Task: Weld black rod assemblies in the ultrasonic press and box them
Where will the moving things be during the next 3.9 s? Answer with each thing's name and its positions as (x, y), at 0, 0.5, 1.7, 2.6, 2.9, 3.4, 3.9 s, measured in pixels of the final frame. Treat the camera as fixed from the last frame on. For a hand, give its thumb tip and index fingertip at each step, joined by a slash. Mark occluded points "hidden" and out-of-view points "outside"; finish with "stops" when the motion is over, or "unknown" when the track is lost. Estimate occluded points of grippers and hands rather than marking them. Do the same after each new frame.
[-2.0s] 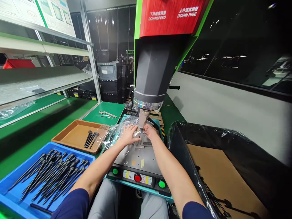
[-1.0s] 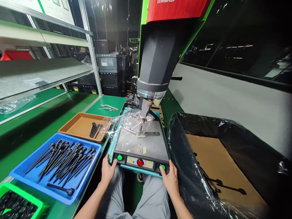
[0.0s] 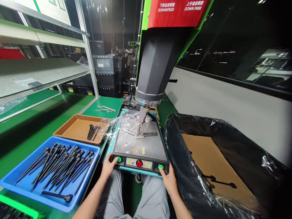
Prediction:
black rod with round head: hidden hidden (142, 121) (144, 151) (141, 152) (132, 157) (126, 154)
left hand: (117, 158)/(114, 152) (116, 146)/(114, 143) (129, 141)/(130, 141) (137, 163)/(136, 156) (138, 163)/(137, 162) (133, 169)/(132, 170) (125, 164)/(124, 166)
right hand: (161, 167)/(168, 161) (165, 165)/(167, 162) (141, 121)/(141, 120) (152, 147)/(150, 144) (145, 150)/(145, 144) (131, 161)/(133, 152) (125, 161)/(128, 148)

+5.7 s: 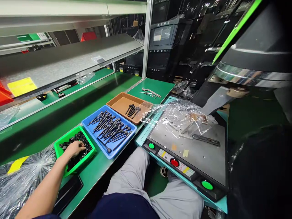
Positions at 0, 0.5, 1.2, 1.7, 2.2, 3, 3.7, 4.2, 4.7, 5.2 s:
black rod with round head: hidden hidden (174, 173) (175, 170) (176, 191) (176, 169) (182, 168) (201, 188) (200, 140) (205, 123)
clear plastic film: (178, 117) (178, 117) (178, 117) (178, 117) (178, 117) (178, 117) (178, 117) (169, 118) (175, 122) (171, 123)
small black cap: hidden hidden (174, 163) (177, 166) (175, 167) (177, 166) (184, 166) hidden hidden hidden
left hand: (86, 149)/(83, 149) (84, 139)/(84, 138) (172, 165)/(169, 158) (175, 169)/(173, 163) (174, 169)/(173, 163) (177, 168)/(173, 162) (183, 171)/(183, 167) (152, 130)/(147, 127) (152, 127)/(152, 125) (152, 127)/(151, 125)

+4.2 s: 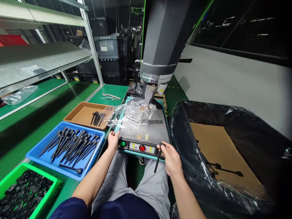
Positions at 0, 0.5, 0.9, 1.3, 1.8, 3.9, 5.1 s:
black rod with round head: (158, 158) (151, 125) (150, 112) (148, 109) (147, 108) (147, 109) hidden
left hand: (119, 131)/(114, 130) (118, 128)/(117, 126) (118, 128)/(117, 126) (119, 128)/(118, 127) (120, 129)/(118, 128) (115, 138)/(112, 136) (123, 144)/(118, 135)
right hand: (161, 144)/(161, 142) (148, 124)/(149, 123) (147, 114)/(148, 111) (145, 109)/(148, 107) (146, 107)/(146, 106) (166, 127)/(167, 128) (164, 151)/(172, 145)

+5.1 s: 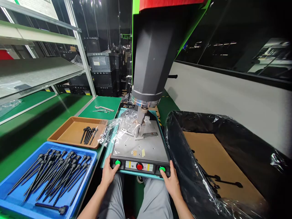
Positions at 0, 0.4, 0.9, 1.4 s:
clear plastic film: (120, 127) (120, 127) (120, 127) (122, 133)
left hand: (118, 163)/(112, 153) (118, 157)/(112, 149) (128, 155)/(129, 153) (130, 154)/(132, 154)
right hand: (162, 169)/(170, 160) (163, 169)/(171, 160) (167, 167)/(171, 161) (141, 143)/(140, 139)

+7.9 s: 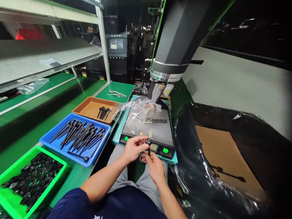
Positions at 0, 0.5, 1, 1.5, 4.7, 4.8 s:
black rod with round head: (149, 148) (144, 149) (136, 145) (136, 143) (229, 140) (235, 140)
left hand: (149, 146)/(149, 139) (143, 149)/(144, 141) (136, 136)/(137, 136) (137, 139)/(137, 137) unknown
right hand: (146, 154)/(143, 153) (141, 152)/(140, 149) (137, 155)/(136, 154) (138, 155)/(135, 155) (228, 140)/(235, 145) (226, 144)/(230, 144)

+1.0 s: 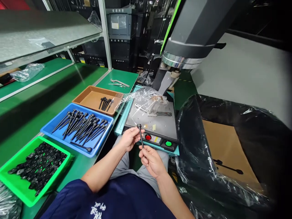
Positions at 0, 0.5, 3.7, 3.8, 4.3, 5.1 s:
black rod with round head: (141, 138) (141, 136) (240, 135) (249, 136) (155, 140) (148, 142)
right hand: (143, 149)/(140, 148) (143, 149)/(140, 149) (239, 136)/(246, 141) (239, 140)/(241, 140) (160, 149)/(156, 144) (152, 150)/(149, 146)

